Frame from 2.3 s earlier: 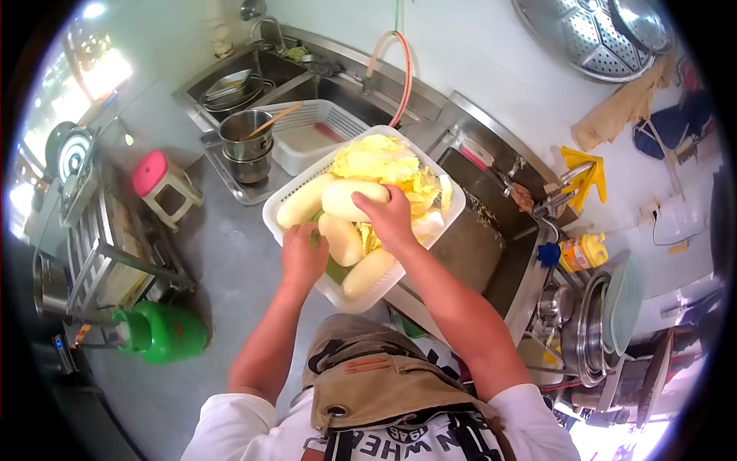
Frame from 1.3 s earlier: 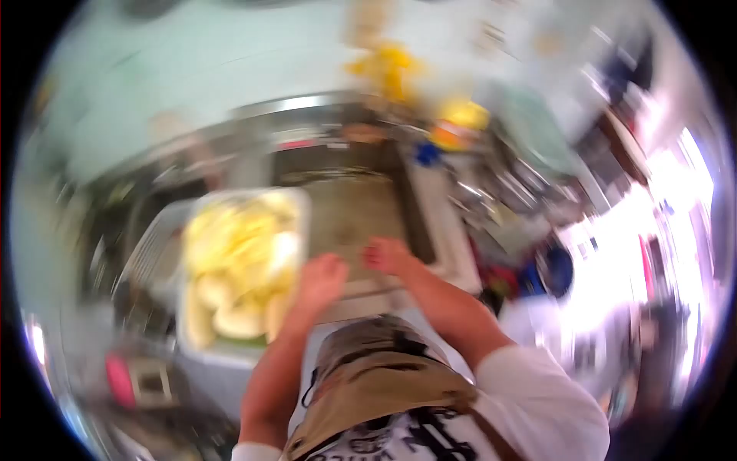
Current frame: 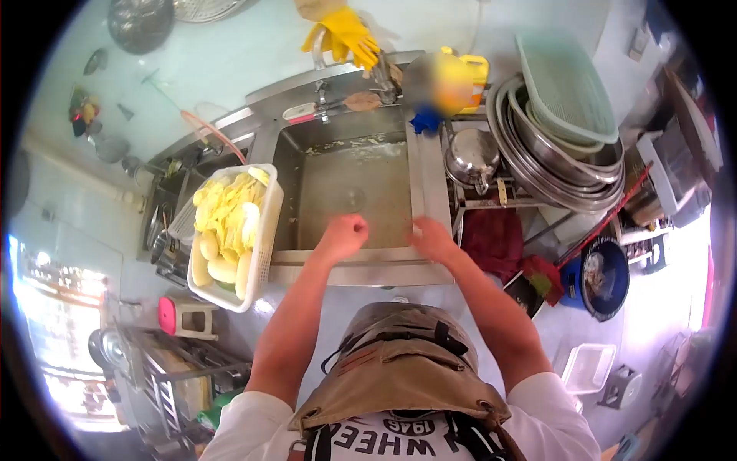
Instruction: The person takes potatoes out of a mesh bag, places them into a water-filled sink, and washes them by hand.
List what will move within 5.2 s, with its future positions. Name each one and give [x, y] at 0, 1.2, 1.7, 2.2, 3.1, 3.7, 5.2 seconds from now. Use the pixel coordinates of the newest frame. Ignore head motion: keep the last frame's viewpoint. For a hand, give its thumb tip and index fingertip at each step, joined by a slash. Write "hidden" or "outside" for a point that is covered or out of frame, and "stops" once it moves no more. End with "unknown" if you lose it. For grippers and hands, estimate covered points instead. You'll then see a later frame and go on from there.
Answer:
red mesh bag: [492, 242] [492, 242] [492, 242] [492, 242] [491, 234] [505, 261] [505, 267]
left hand: [368, 233]/[365, 231] [430, 257]/[425, 262] [505, 312]/[501, 310] [492, 265]/[491, 257] [514, 229]/[520, 220] [494, 251]/[504, 245] [497, 265]/[498, 266]
right hand: [405, 233]/[407, 228] [479, 295]/[472, 300] [539, 297]/[535, 298] [534, 276]/[530, 277] [526, 253]/[526, 251] [554, 264]/[548, 262] [549, 268]/[545, 269]

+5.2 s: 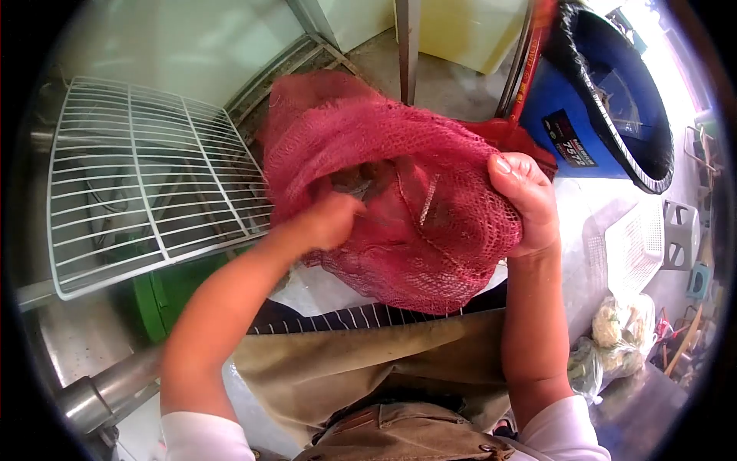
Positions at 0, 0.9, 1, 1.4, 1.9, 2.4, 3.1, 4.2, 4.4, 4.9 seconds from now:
red mesh bag: [389, 194] [365, 178] [371, 181] [374, 174] [374, 163] [351, 183] [377, 167] [400, 190] [403, 176] [414, 172]
rough brown potato: hidden hidden hidden [334, 206] [325, 203] [476, 138] hidden hidden hidden hidden
left hand: [342, 222]/[353, 217] [342, 177]/[338, 165] [344, 172]/[338, 160] [334, 224]/[331, 198] [330, 233]/[316, 195] [483, 160]/[456, 115] [366, 220]/[363, 208] [362, 237]/[373, 214] [412, 209]/[415, 184] [392, 165]/[385, 157]
right hand: [495, 155]/[476, 174] [443, 152]/[418, 163] [459, 144]/[432, 151] [480, 118]/[455, 115] [470, 119]/[445, 123] [454, 126]/[430, 137] [476, 138]/[455, 140] [490, 157]/[471, 157] [491, 152]/[467, 148] [481, 153]/[455, 145]

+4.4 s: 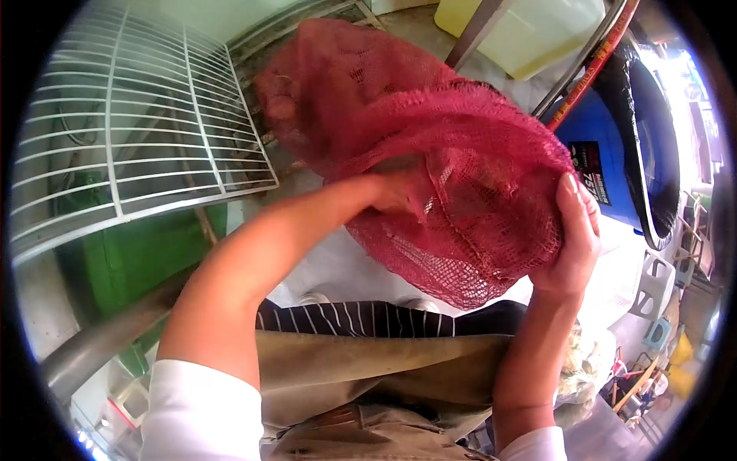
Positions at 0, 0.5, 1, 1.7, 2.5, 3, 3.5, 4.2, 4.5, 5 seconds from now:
red mesh bag: [420, 161] [458, 161] [478, 189] [469, 167] [423, 133] [367, 112] [381, 123] [385, 111] [388, 153] [371, 126]
round blotchy potato: hidden hidden hidden hidden [298, 120] [277, 99] [443, 124] [434, 210] [430, 233] [495, 257]
left hand: [420, 199]/[428, 173] [404, 145]/[397, 135] [416, 150]/[409, 136] [374, 147]/[365, 136] [276, 65]/[335, 93] [249, 62]/[270, 54] [343, 65]/[314, 42] [295, 158]/[300, 142] [350, 214]/[324, 210] [297, 132]/[277, 105]
right hand: [570, 176]/[542, 160] [568, 175]/[541, 155] [580, 182]/[554, 156] [576, 155]/[552, 137] [552, 147]/[559, 128] [364, 221]/[399, 142] [443, 69]/[477, 32] [435, 150]/[452, 109] [413, 204]/[397, 176] [476, 226]/[479, 219]

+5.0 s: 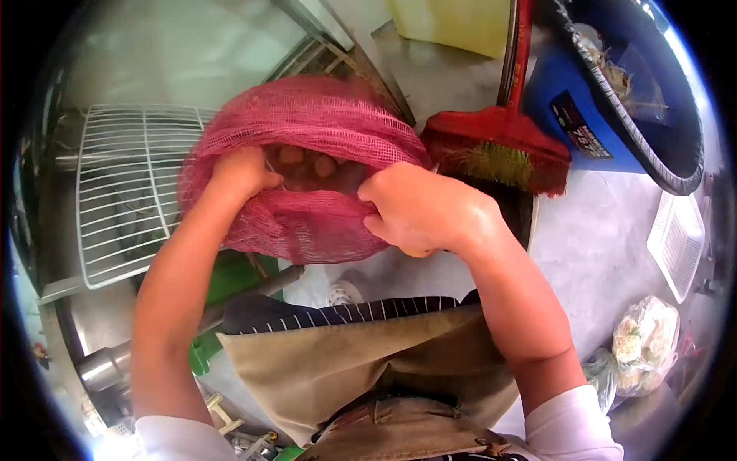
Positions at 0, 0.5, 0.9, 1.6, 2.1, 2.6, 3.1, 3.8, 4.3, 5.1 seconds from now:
red mesh bag: [309, 167] [299, 164] [327, 154] [302, 154] [306, 153] [310, 151] [289, 154] [324, 146] [304, 143] [292, 160]
round blotchy potato: [417, 249] [389, 208] hidden hidden hidden hidden [352, 202] [348, 230] [369, 232] [389, 223]
oval sprouted potato: hidden hidden hidden hidden hidden hidden hidden [316, 191] [347, 183] [380, 157]
smooth orange-brown potato: hidden hidden hidden hidden hidden hidden hidden hidden [299, 179] [339, 174]
left hand: [278, 181]/[264, 165] [283, 164]/[282, 143] [341, 170]/[344, 163] [306, 118]/[302, 108] unknown
right hand: [381, 225]/[394, 217] [364, 172]/[384, 101] [375, 162]/[382, 158] [348, 165]/[350, 160] [343, 179]/[345, 174] [367, 177]/[373, 170] [348, 150]/[352, 153] [322, 186]/[332, 183] [370, 168]/[331, 184] [412, 143]/[351, 155]

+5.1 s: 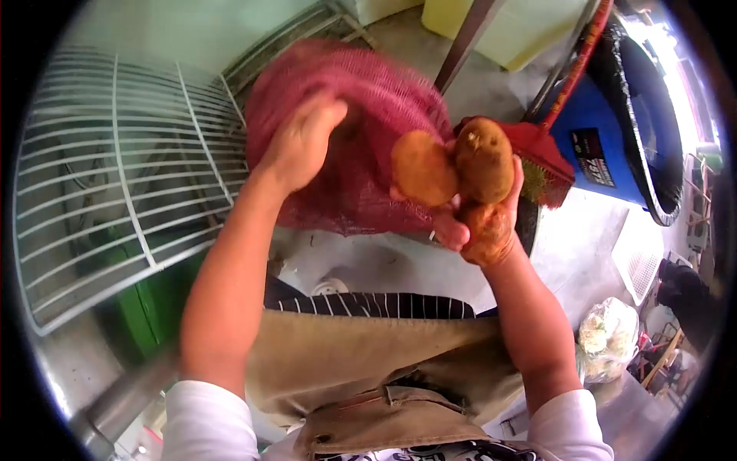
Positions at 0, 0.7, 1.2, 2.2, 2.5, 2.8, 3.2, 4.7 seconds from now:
red mesh bag: [346, 138] [370, 149] [396, 145] [436, 147] [457, 117] [457, 117] [457, 117] [376, 139]
round blotchy potato: [486, 233] [497, 143] [548, 127] [508, 141] [536, 188] [531, 199] [528, 226] [557, 218]
oval sprouted potato: [484, 160] [522, 83] [590, 78] [531, 74] [560, 112] [554, 118] [558, 136] [575, 167]
smooth orange-brown potato: [424, 168] [475, 78] [535, 73] [497, 61] [517, 96] [507, 105] [495, 106] [533, 156]
large long potato: hidden hidden hidden [333, 156] [355, 181] [381, 183] [407, 207] [500, 226]
left hand: [333, 102]/[341, 110] [420, 208]/[415, 160] [334, 131]/[330, 118] [330, 152]/[351, 138] [325, 176]/[388, 168] [374, 206]/[387, 164] [412, 222]/[417, 182] [356, 178]/[353, 163]
right hand: [517, 155]/[449, 150] [557, 97]/[502, 69] [617, 103]/[564, 52] [565, 90]/[505, 67] [591, 130]/[531, 97] [584, 134]/[519, 105] [594, 151]/[520, 103] [593, 183]/[564, 150]

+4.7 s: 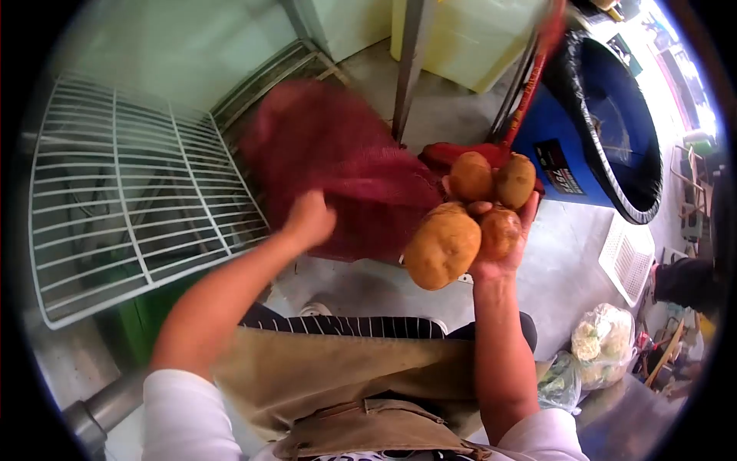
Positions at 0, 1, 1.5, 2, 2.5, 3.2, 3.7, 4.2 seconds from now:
round blotchy potato: [500, 233] [500, 249] [498, 255] [496, 265] [502, 249] [524, 249] [563, 398] hidden
oval sprouted potato: [515, 182] [511, 194] [510, 198] [512, 204] [524, 189] [553, 193] [624, 301] hidden
smooth orange-brown potato: [471, 177] [463, 192] [462, 194] [465, 200] [478, 183] [512, 178] [603, 282] hidden
large long potato: [442, 245] [449, 275] [448, 279] [435, 287] [434, 266] [451, 258] [472, 429] hidden
small oblong potato: hidden hidden hidden hidden [299, 216] [297, 209] [403, 337] hidden
left hand: [325, 209]/[323, 195] [348, 119]/[350, 105] [349, 138]/[344, 139] [338, 133]/[330, 139] [271, 200]/[261, 228] [226, 224]/[244, 270] [364, 370]/[391, 357] unknown
right hand: [537, 195]/[501, 167] [530, 209]/[495, 180] [528, 211]/[489, 181] [534, 219]/[498, 191] [541, 206]/[506, 176] [560, 211]/[529, 184] [637, 329]/[605, 288] unknown

